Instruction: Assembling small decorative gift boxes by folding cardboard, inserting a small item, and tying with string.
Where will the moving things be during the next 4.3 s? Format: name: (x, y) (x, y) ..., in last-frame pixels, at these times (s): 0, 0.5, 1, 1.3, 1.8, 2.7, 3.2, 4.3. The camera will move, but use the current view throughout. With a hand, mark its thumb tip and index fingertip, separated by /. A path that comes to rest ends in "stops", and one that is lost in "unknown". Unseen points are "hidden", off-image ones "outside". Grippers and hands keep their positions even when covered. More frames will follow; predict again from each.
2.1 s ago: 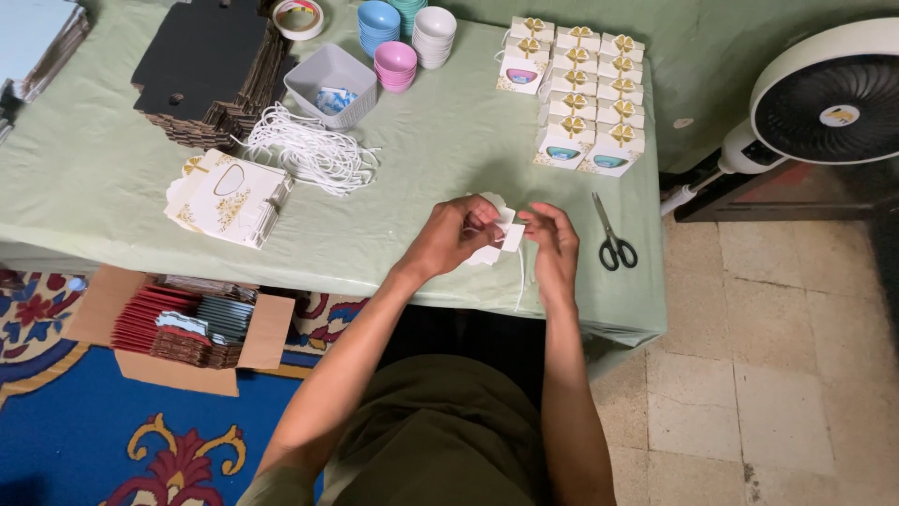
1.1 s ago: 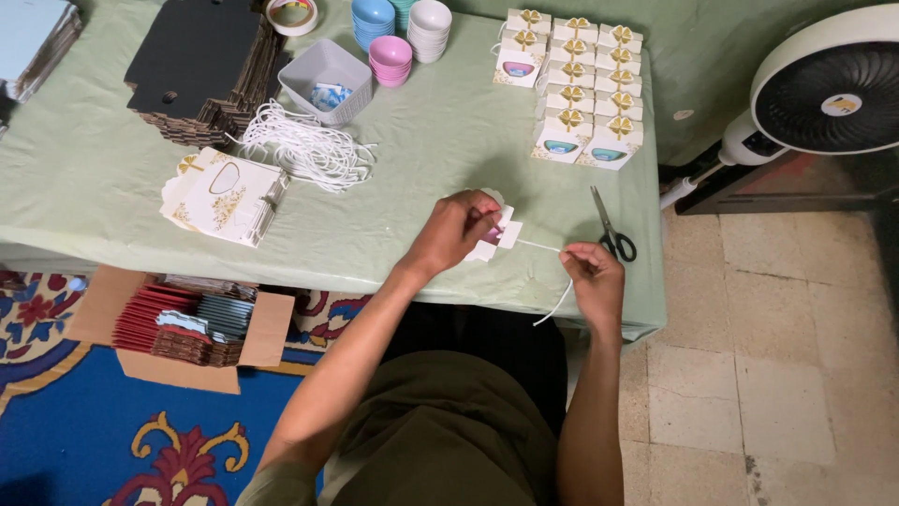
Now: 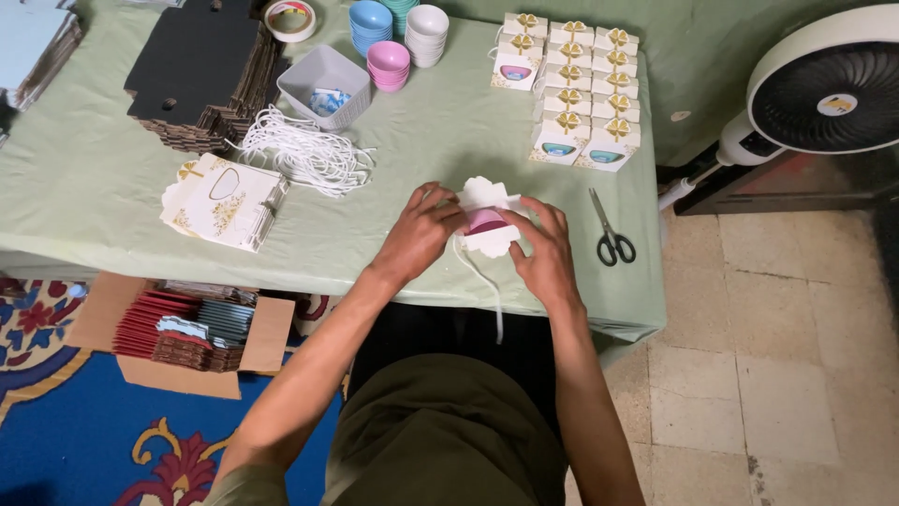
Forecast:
white string: (483, 278) (483, 278) (483, 278) (483, 278) (445, 288) (497, 283) (502, 252) (524, 269)
left hand: (457, 219)/(463, 223) (468, 248)/(473, 232) (474, 230)/(474, 227) (467, 229)/(469, 227) (480, 244)/(486, 228) (480, 271)/(500, 258) (495, 259)/(487, 259) (520, 243)/(510, 234)
right hand: (513, 244)/(502, 214) (501, 252)/(490, 236) (504, 248)/(525, 245) (432, 327)/(456, 335) (434, 322)/(451, 310) (500, 274)/(493, 280) (512, 268)/(504, 259) (541, 254)/(540, 250)

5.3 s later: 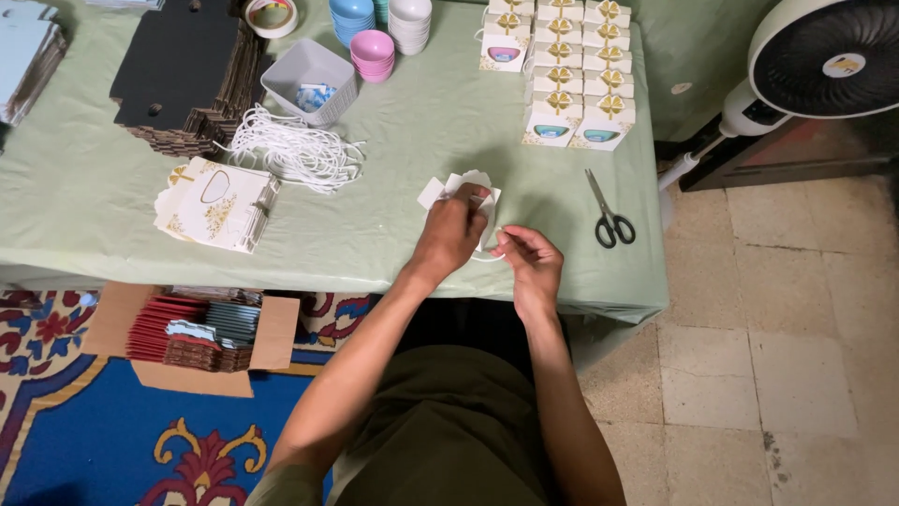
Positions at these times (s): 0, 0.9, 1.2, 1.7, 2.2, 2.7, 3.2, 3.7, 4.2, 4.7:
white string: (490, 257) (490, 255) (490, 253) (490, 255) (489, 253) (491, 257) (493, 258) (489, 258) (486, 257) (478, 232)
left hand: (482, 215)/(487, 196) (487, 226)/(493, 215) (488, 227)/(495, 216) (485, 220)/(501, 215) (485, 233)/(501, 218) (489, 230)/(498, 218) (491, 231)/(494, 213) (484, 231)/(486, 214) (480, 230)/(479, 211) (463, 219)/(463, 202)
right hand: (500, 236)/(507, 226) (495, 238)/(516, 223) (498, 239)/(517, 219) (496, 234)/(527, 223) (495, 236)/(520, 227) (499, 234)/(527, 226) (507, 222)/(524, 223) (503, 229)/(517, 221) stops

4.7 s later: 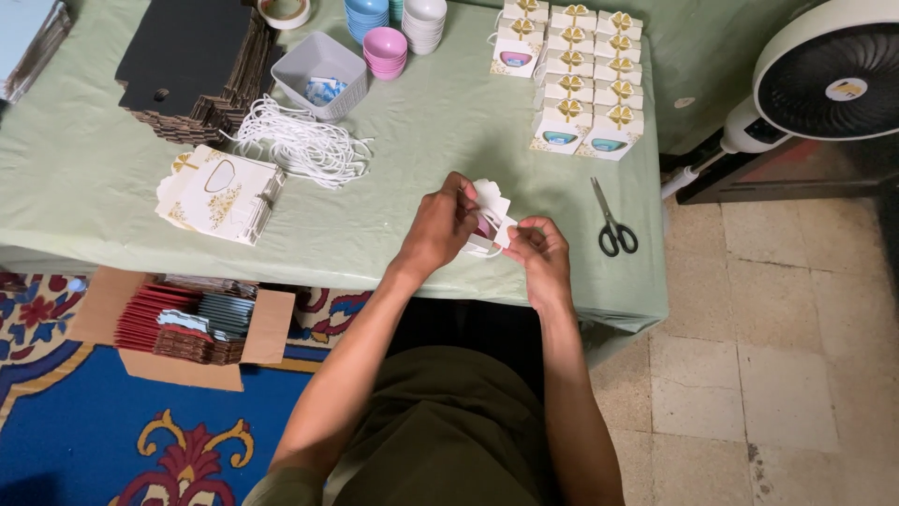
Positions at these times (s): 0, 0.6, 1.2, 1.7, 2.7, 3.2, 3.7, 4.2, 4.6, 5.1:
white string: (485, 232) (487, 218) (485, 209) (488, 202) (494, 207) (493, 210) (488, 217) (491, 222) (494, 212) (491, 212)
left hand: (470, 218)/(472, 201) (480, 213)/(479, 201) (475, 202)/(473, 191) (497, 215)/(499, 211) (495, 212)/(496, 204) (488, 214)/(501, 209) (486, 220)/(483, 220) (488, 231)/(482, 226) (488, 220)/(480, 220) (485, 215)/(481, 218)
right hand: (509, 228)/(521, 225) (485, 227)/(498, 210) (493, 222)/(495, 215) (495, 223)/(498, 213) (504, 224)/(505, 200) (496, 210)/(499, 197) (492, 216)/(497, 204) (496, 216)/(498, 206) (497, 218)/(500, 210) (492, 224)/(495, 214)

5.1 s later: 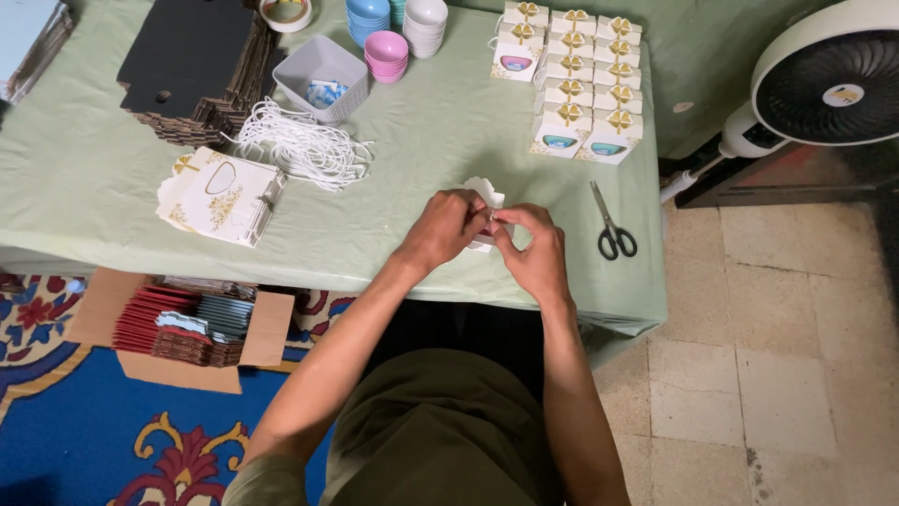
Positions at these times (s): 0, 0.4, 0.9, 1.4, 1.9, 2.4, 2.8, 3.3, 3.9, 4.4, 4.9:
left hand: (485, 218)/(481, 221) (486, 217)/(485, 220) (487, 214)/(487, 219) (488, 220)/(490, 219) (483, 217)/(492, 215) (482, 216)/(493, 215) (484, 215)/(492, 214) (484, 213)/(491, 214) (486, 208)/(492, 208) (484, 206)/(490, 204) (475, 197)/(482, 199)
right hand: (493, 227)/(495, 216) (494, 223)/(496, 215) (492, 222)/(502, 214) (494, 220)/(512, 208) (493, 216)/(515, 206) (493, 216)/(519, 208) (494, 217)/(519, 209) (494, 217)/(519, 209) (491, 221)/(502, 214) (493, 221)/(493, 206) (498, 222)/(488, 202)

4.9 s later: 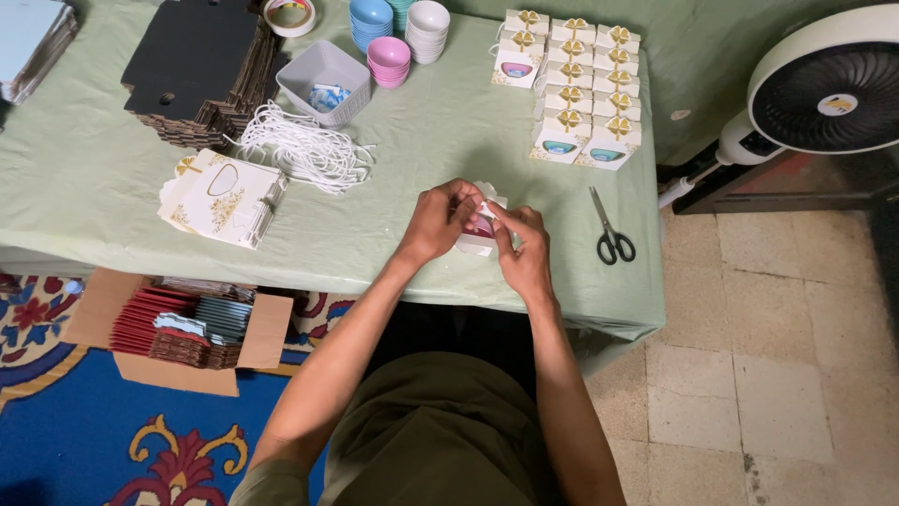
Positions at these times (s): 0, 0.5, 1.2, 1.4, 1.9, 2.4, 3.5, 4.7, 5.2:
white string: (483, 208) (482, 207) (484, 205) (486, 207) (485, 214) (484, 210) (486, 213) (498, 245) (494, 253)
left hand: (476, 201)/(482, 203) (474, 199)/(481, 202) (489, 214)/(492, 203) (487, 213)/(489, 204) (486, 210)/(487, 204) (486, 204)/(485, 198) (488, 205)/(487, 203) (489, 232)/(495, 220) (488, 231)/(498, 221)
right hand: (498, 226)/(489, 206) (497, 227)/(487, 205) (492, 217)/(491, 208) (492, 217)/(492, 212) (494, 218)/(492, 215) (494, 219)/(491, 215) (493, 221)/(488, 220) (511, 242)/(521, 228) (506, 244)/(520, 221)

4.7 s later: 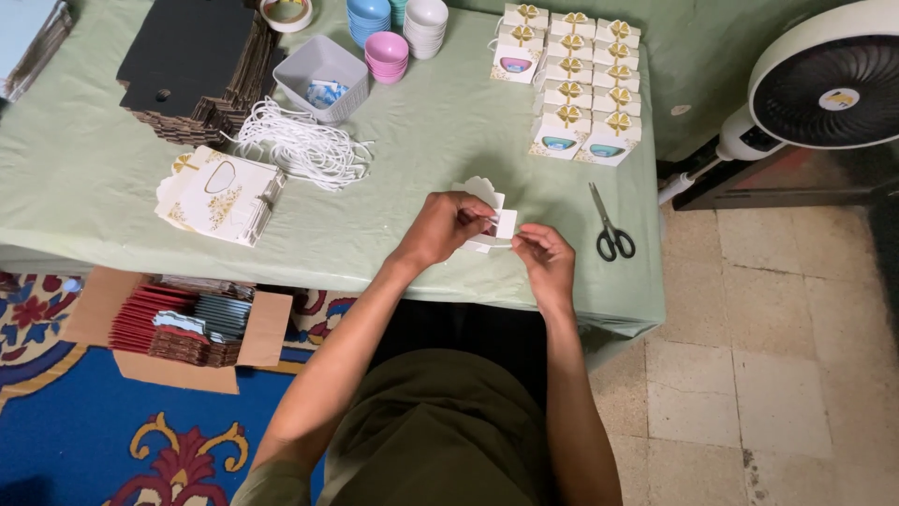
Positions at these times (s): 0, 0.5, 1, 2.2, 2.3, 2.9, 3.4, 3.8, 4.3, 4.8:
white string: (497, 243) (492, 252) (483, 255) (458, 251) (458, 251) (458, 251) hidden hidden hidden hidden
left hand: (488, 230)/(494, 218) (488, 229)/(497, 218) (488, 226)/(495, 214) (464, 226)/(444, 241) (460, 220)/(446, 229) (450, 188)/(426, 177) (461, 244)/(466, 239) (436, 210)/(441, 204) (460, 202)/(456, 198) (462, 204)/(455, 195)
right hand: (511, 239)/(521, 225) (505, 241)/(520, 218) (503, 238)/(513, 223) (498, 193)/(508, 179) (503, 199)/(512, 184) (508, 215)/(525, 202) (489, 184)/(488, 171) (509, 209)/(512, 205) (508, 213)/(520, 207) (507, 214)/(520, 201)

